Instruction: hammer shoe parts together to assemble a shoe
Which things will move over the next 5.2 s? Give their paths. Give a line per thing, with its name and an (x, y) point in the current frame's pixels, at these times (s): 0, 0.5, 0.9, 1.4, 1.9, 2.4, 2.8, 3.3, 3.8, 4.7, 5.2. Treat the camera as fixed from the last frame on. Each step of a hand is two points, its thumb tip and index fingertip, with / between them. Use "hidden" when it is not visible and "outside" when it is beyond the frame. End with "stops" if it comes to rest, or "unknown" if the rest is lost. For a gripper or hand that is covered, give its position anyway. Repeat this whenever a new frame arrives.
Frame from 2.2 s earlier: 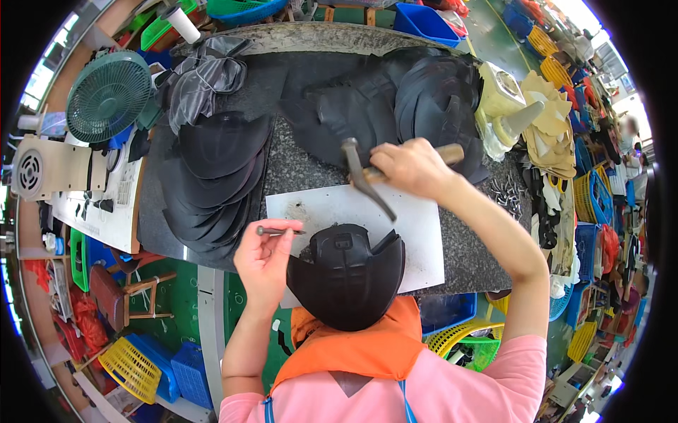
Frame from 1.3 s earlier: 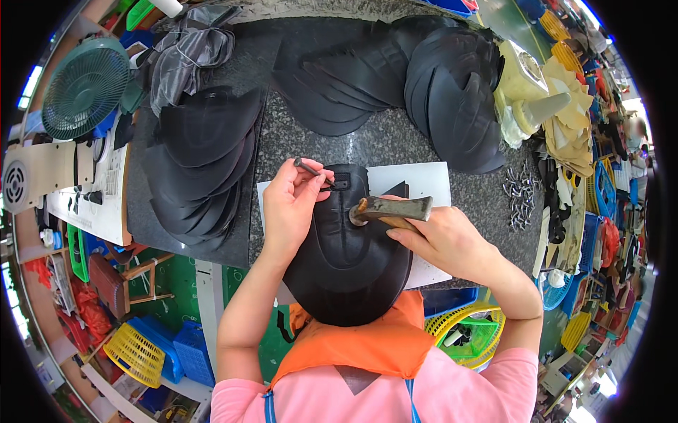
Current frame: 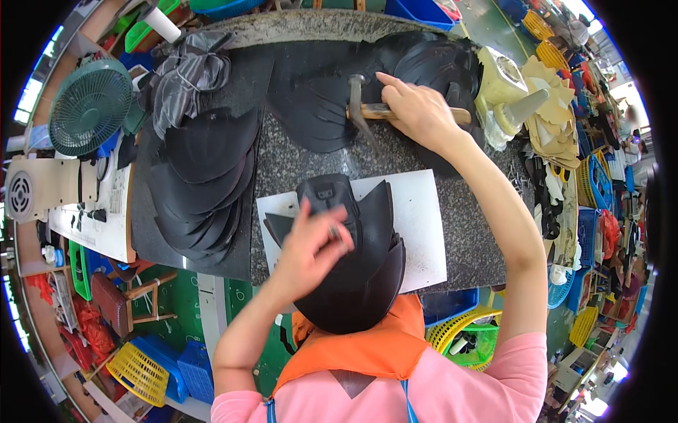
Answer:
wooden-handled hammer: (387, 112) (341, 140) (347, 197) (383, 212) (389, 224) (414, 211) (406, 216) (488, 163) (425, 233) (421, 222) (421, 222)
thin metal punch: (334, 234) (321, 271) (307, 288) (275, 200) (318, 186) (318, 189) (324, 192) (329, 189) (331, 224) (344, 146) hidden
black leather shoe upper: (344, 245) (344, 279) (338, 277) (338, 306) (338, 306) hidden hidden hidden hidden hidden hidden
black leather shoe upper: (344, 97) (344, 94) (346, 170) (338, 226) (342, 241) (349, 240) (349, 240) (349, 240) (349, 240) (336, 273) (336, 273)
black leather shoe upper: hidden hidden (342, 86) (342, 86) (342, 86) (342, 86) (342, 86) (342, 86) (342, 86) (342, 86) (323, 120)
left hand: (339, 243)/(345, 237) (330, 283)/(335, 276) (320, 302)/(323, 295) (289, 201)/(286, 194) (326, 189)/(325, 182) (325, 191)/(326, 185) (330, 194)/(333, 191) (334, 190)/(337, 187) (342, 231)/(341, 229) (333, 155)/(346, 146) (305, 159)/(311, 149)
right hand: (386, 115)/(392, 97) (346, 143)/(348, 135) (363, 192)/(366, 187) (380, 228)/(385, 213) (393, 237)/(385, 213) (419, 224)/(412, 201) (416, 219)/(415, 205) (463, 204)/(463, 166) (428, 244)/(429, 221) (397, 117)/(399, 84) (397, 119)/(403, 88)

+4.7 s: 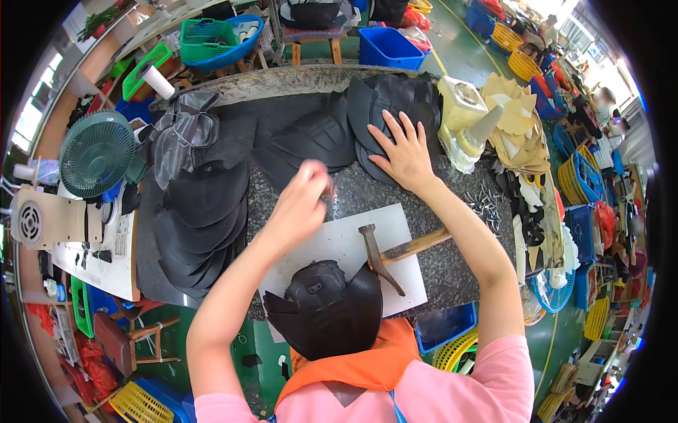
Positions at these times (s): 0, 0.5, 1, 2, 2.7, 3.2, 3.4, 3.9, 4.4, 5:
wooden-handled hammer: (400, 252) (400, 252) (400, 252) (358, 247) (360, 249) (376, 231) (392, 200) (348, 207) (354, 297) (376, 263)
thin metal punch: (325, 190) hidden hidden (290, 234) (298, 238) (301, 232) (304, 234) (337, 317) (249, 252) (298, 237)
black leather shoe upper: (318, 137) (306, 168) (307, 187) (324, 279) (325, 275) (326, 275) (326, 275) (331, 287) (317, 335) hidden
black leather shoe upper: hidden hidden hidden (307, 184) (307, 184) (307, 184) (307, 184) (307, 185) (318, 260) (326, 280)
stack of black leather uppers: (394, 127) (395, 129) (370, 145) stops
left hand: (316, 199)/(327, 190) (294, 204)/(298, 195) (243, 235)/(228, 207) (294, 247)/(299, 227) (302, 238)/(306, 234) (302, 232)/(306, 228) (307, 234)/(311, 230) (334, 328)/(336, 329) (256, 250)/(254, 242) (304, 238)/(304, 233)
right hand: (373, 159)/(372, 128) (374, 160)/(376, 131) (382, 187)/(379, 162) (368, 262)/(382, 251) (376, 265)/(384, 248) (378, 250)/(378, 233) (393, 235)/(381, 206) (363, 198)/(361, 191) (369, 284)/(362, 273) (395, 267)/(389, 250)

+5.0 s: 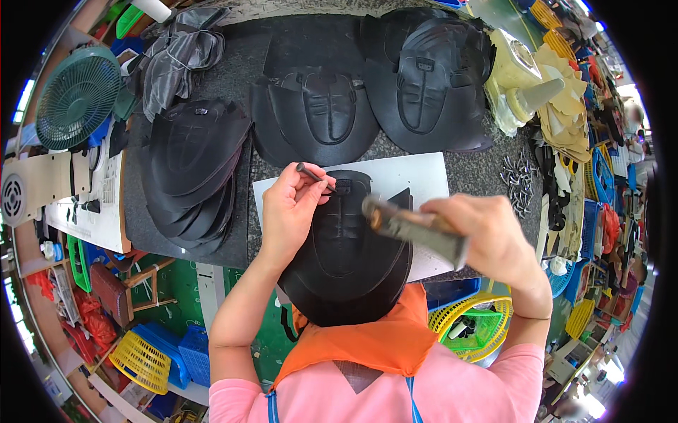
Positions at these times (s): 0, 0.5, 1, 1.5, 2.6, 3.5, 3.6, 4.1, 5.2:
wooden-handled hammer: (418, 227) (411, 194) (426, 202) (358, 152) (402, 228) (470, 196) (475, 195) (368, 134) (390, 264)
thin metal punch: (316, 178) (319, 175) (325, 247) (330, 316) (314, 182) (326, 184) (327, 182) (345, 259) (306, 176)
black leather shoe upper: (343, 233) (343, 233) (343, 233) (347, 262) (344, 307) hidden hidden hidden hidden
black leather shoe upper: (326, 114) (326, 114) (326, 114) (322, 109) (344, 238) (344, 238) (344, 238) (342, 235) (337, 307)
black leather shoe upper: hidden hidden hidden hidden (304, 117) (304, 117) (304, 117) (305, 119) (334, 231)
left hand: (322, 180)/(323, 174) (328, 175)/(328, 171) (334, 188)/(339, 183) (342, 332)/(345, 329) (321, 184)/(324, 181) (332, 188)/(335, 182) (332, 187)/(335, 181) (344, 270)/(351, 268) (312, 178)/(314, 172)
right hand: (435, 233)/(432, 211) (415, 206)/(424, 191) (417, 221)/(416, 200) (375, 140)/(372, 128) (412, 242)/(411, 219) (450, 219)/(448, 196) (451, 221)/(449, 200) (384, 140)/(385, 125) (412, 257)/(398, 238)

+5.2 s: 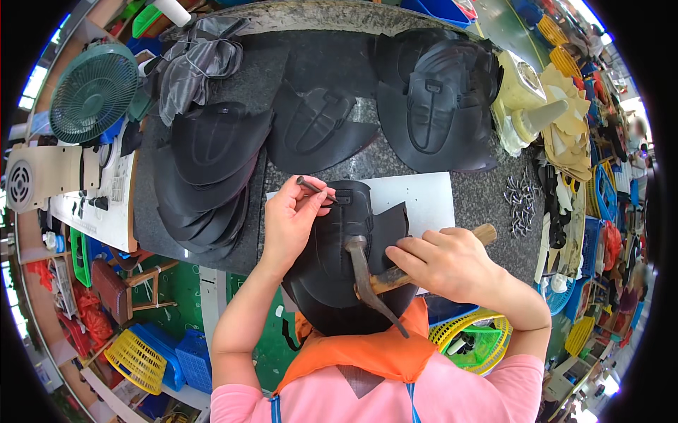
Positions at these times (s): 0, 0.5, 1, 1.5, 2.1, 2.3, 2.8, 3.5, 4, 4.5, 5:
wooden-handled hammer: (394, 277) (406, 214) (392, 216) (342, 162) (405, 274) (402, 274) (405, 256) (425, 209) (411, 220) (482, 258) (488, 258)
thin metal punch: (316, 189) (319, 186) (328, 255) (338, 327) (265, 188) (323, 187) (319, 192) (326, 190) (317, 191) (309, 192) (301, 193)
black leather shoe upper: (341, 243) (344, 245) (344, 245) (349, 274) (340, 316) hidden hidden hidden hidden hidden hidden
black leather shoe upper: (318, 127) (318, 127) (318, 127) (309, 130) (342, 243) (342, 246) (360, 249) stops
left hand: (322, 192)/(323, 186) (328, 192)/(332, 188) (329, 199)/(331, 192) (343, 334)/(349, 334) (275, 188)/(274, 177) (326, 191)/(327, 183) (322, 193)/(326, 182) (327, 190)/(332, 186) (336, 200)/(342, 197) (310, 185)/(310, 165) (312, 199)/(311, 185)
right hand: (415, 271)/(402, 252) (410, 228)/(419, 208) (403, 214)/(413, 195) (358, 158)/(353, 145) (418, 259)/(408, 246) (416, 262)/(405, 249) (421, 261)/(419, 242) (416, 224)/(420, 212) (416, 236)/(427, 220) (470, 265)/(481, 250) (501, 227)/(504, 227)

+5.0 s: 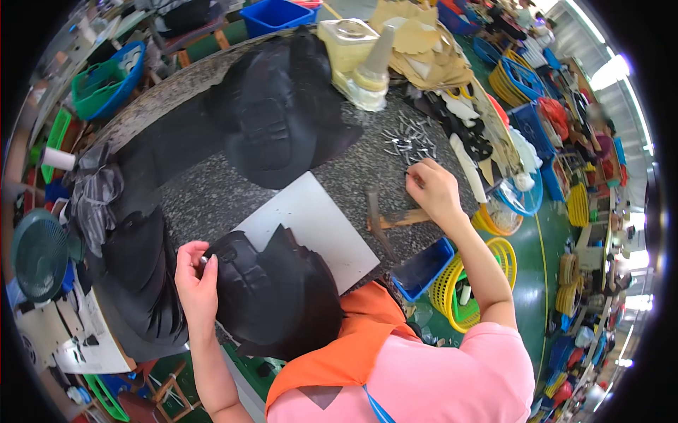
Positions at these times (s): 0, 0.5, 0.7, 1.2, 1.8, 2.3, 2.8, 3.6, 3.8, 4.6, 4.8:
thin metal punch: (204, 260) (289, 320) (277, 321) (283, 342) (269, 332) (265, 354) (280, 363) (247, 291) (247, 296) (243, 326) (248, 337)
black leather shoe upper: (254, 283) (254, 283) (254, 283) (254, 283) (254, 283) (254, 283) (254, 283) (272, 300) (272, 298) (274, 301) (277, 306)
small metal buckle: hidden (288, 310) (287, 296) (296, 328) (280, 303) (289, 325) (294, 325) (290, 289) (276, 286) (285, 295) (285, 298)
left hand: (216, 260)/(209, 250) (282, 318)/(278, 309) (283, 313)/(278, 304) (291, 329)/(284, 308) (284, 310)/(268, 299) (284, 332)/(277, 326) (288, 332)/(283, 329) (258, 286)/(249, 267) (256, 287)/(255, 267) (280, 308)/(272, 288) (285, 311)/(272, 291)
right hand: (408, 180)/(412, 177) (298, 309)/(293, 297) (286, 300)/(283, 291) (295, 322)/(295, 320) (286, 307)/(281, 302) (295, 336)/(278, 318) (289, 323)/(286, 318) (294, 296)/(287, 286) (286, 287)/(279, 278) (290, 293)/(292, 280) (288, 295)/(285, 277)

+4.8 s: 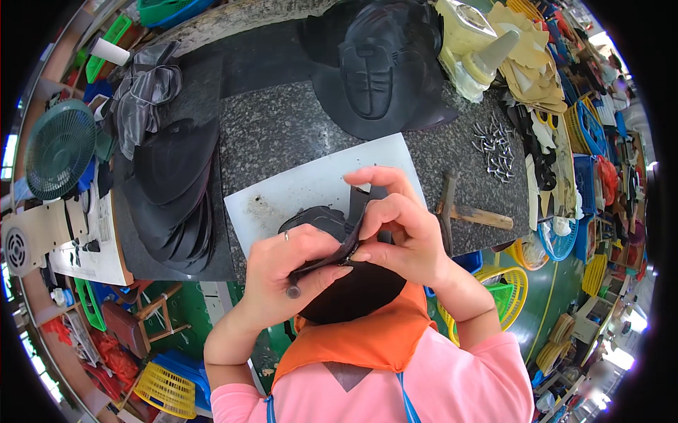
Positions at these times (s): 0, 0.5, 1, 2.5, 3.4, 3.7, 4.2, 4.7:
thin metal punch: (293, 290) (287, 240) (297, 230) (310, 210) (304, 223) (307, 229) (302, 224) (357, 165)
black leather shoe upper: (344, 264) (349, 258) (350, 258) (353, 256) (350, 264) (349, 268) (351, 264) (403, 123)
small metal buckle: (351, 257) (345, 233) (345, 229) (350, 223) (355, 236) (353, 246) (353, 243) hidden
left hand: (344, 271)/(340, 245) (325, 232)/(332, 215) (338, 230)/(339, 213) (341, 209)/(343, 217) (349, 241)/(343, 225) (348, 246)/(341, 238) (339, 223)/(347, 230) (348, 162)/(377, 156)
right hand: (353, 255)/(362, 234) (361, 231)/(369, 211) (398, 209)/(402, 192) (365, 199)/(371, 202) (361, 233)/(370, 220) (362, 244)/(368, 227) (418, 196)/(420, 183) (463, 218)/(454, 190)

